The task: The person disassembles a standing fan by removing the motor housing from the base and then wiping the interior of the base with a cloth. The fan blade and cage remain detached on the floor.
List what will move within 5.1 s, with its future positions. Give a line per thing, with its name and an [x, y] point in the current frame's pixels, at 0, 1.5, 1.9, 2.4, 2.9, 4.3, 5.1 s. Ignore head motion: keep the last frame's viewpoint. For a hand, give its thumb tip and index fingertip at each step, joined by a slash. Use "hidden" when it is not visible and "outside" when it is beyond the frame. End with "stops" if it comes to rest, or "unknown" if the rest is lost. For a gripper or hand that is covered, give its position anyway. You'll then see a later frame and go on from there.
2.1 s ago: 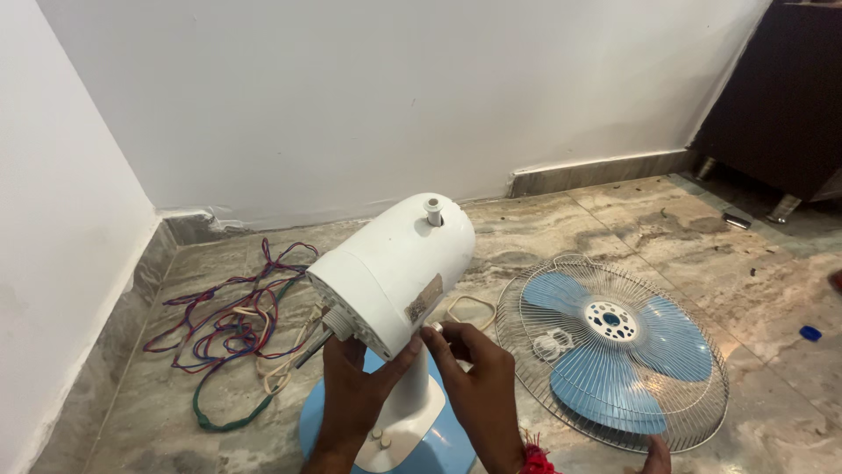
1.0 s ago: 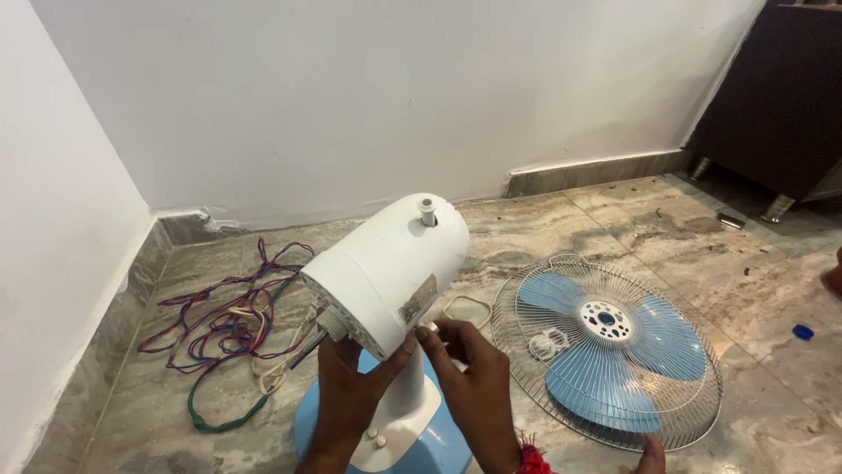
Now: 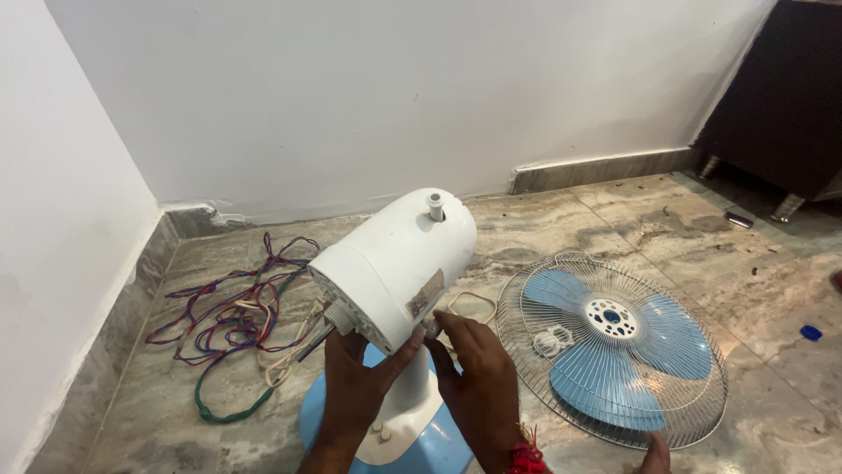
right hand: [431, 343]/[439, 312] [430, 327]/[430, 327] [425, 333]/[429, 326] [425, 342]/[436, 320] [431, 328]/[422, 330] [435, 323]/[426, 330] [422, 341]/[436, 316]

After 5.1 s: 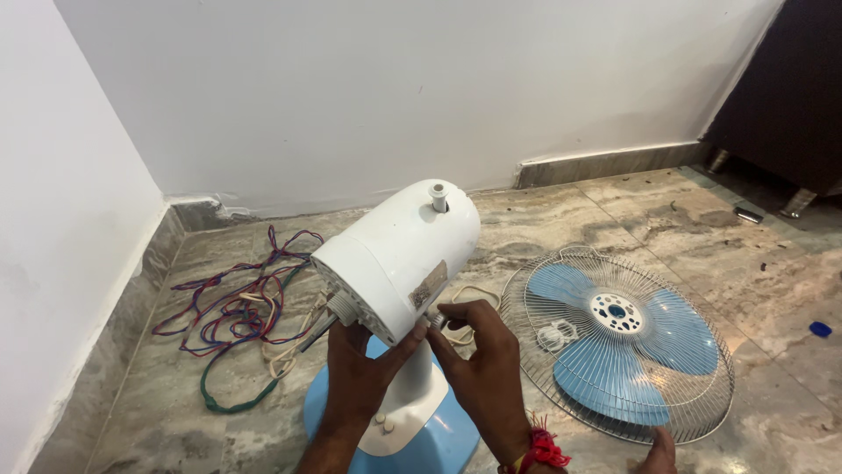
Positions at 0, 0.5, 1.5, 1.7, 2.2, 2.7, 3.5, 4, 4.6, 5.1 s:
left hand: [420, 334]/[388, 297] [418, 334]/[386, 297] [419, 335]/[387, 297] [419, 335]/[389, 299] [419, 335]/[386, 296] [424, 345]/[335, 271] [423, 337]/[335, 270] [328, 321]/[328, 271] [287, 329]/[343, 279] [301, 324]/[351, 286]
right hand: [427, 333]/[441, 308] [429, 324]/[438, 317] [428, 328]/[436, 314] [429, 331]/[440, 306] [432, 325]/[441, 308] [453, 305]/[418, 349] [430, 326]/[421, 334] [429, 330]/[435, 315] [445, 314]/[426, 335] [436, 325]/[433, 318]

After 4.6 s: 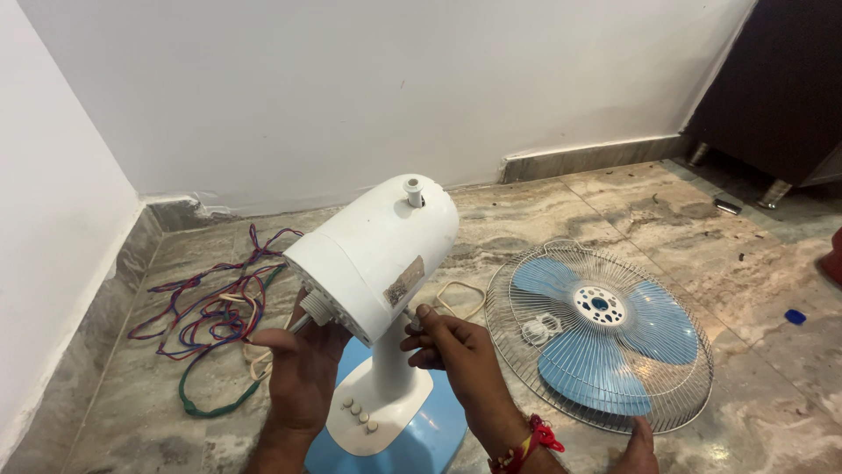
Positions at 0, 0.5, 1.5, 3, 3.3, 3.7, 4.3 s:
left hand: [263, 329]/[323, 276] [277, 324]/[331, 284] [302, 309]/[333, 277] stops
right hand: [426, 311]/[408, 332] [417, 322]/[415, 315] [436, 304]/[406, 350] [407, 340]/[420, 306] [427, 309]/[406, 335] [414, 324]/[411, 324] [408, 339]/[421, 310]

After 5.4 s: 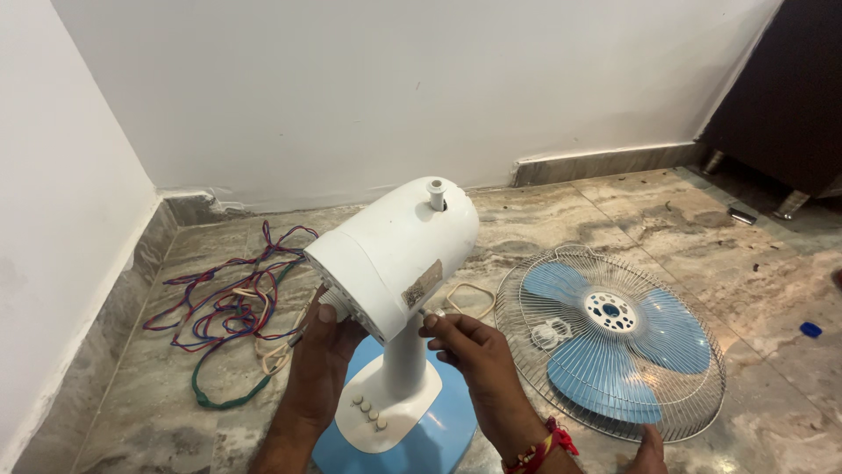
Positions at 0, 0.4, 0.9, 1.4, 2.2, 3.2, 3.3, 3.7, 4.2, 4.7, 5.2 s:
right hand: [440, 321]/[425, 328] [425, 335]/[431, 310] [420, 337]/[436, 304] [440, 313]/[419, 342] [426, 332]/[430, 312] [426, 332]/[431, 317] [424, 333]/[438, 305] [429, 320]/[428, 316] [426, 331]/[433, 312] [435, 311]/[421, 328] [427, 331]/[430, 312]

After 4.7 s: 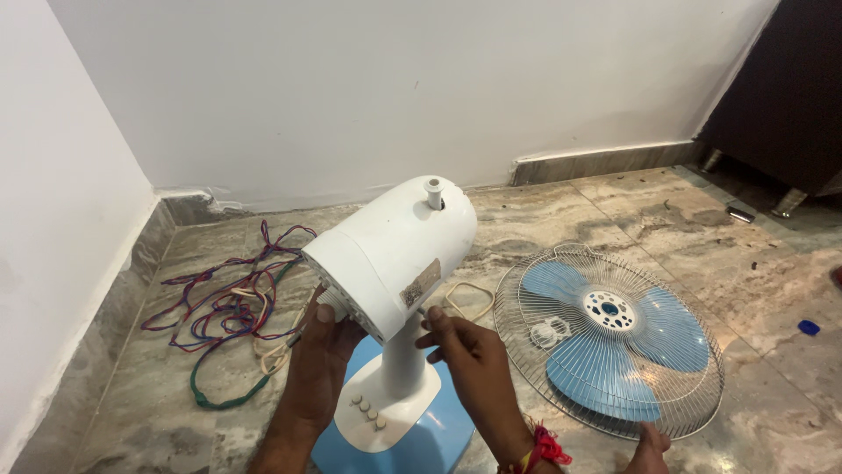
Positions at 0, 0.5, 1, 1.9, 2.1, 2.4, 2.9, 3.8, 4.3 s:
right hand: [433, 310]/[419, 328] [426, 330]/[429, 311] [437, 311]/[419, 329] [425, 335]/[435, 308] [436, 313]/[424, 334] [433, 323]/[422, 329] [426, 334]/[433, 305] [433, 314]/[420, 324] [422, 332]/[432, 307]

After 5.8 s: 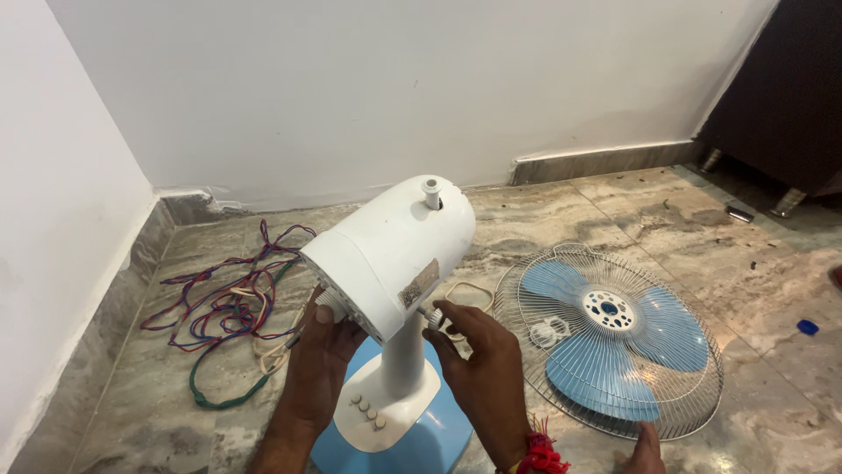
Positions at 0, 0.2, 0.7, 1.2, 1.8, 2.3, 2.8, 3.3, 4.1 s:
left hand: [322, 305]/[344, 270] [321, 306]/[345, 271] [316, 306]/[341, 272] [319, 306]/[343, 271] [320, 305]/[342, 272] [322, 300]/[340, 262] [359, 307]/[328, 246] [382, 337]/[296, 229] [385, 335]/[296, 229]
right hand: [427, 332]/[435, 301] [432, 314]/[423, 325] [425, 319]/[417, 323] [421, 335]/[433, 303] [422, 329]/[423, 330] [435, 312]/[422, 327] [423, 336]/[432, 312] [438, 311]/[417, 343] [428, 321]/[421, 323]

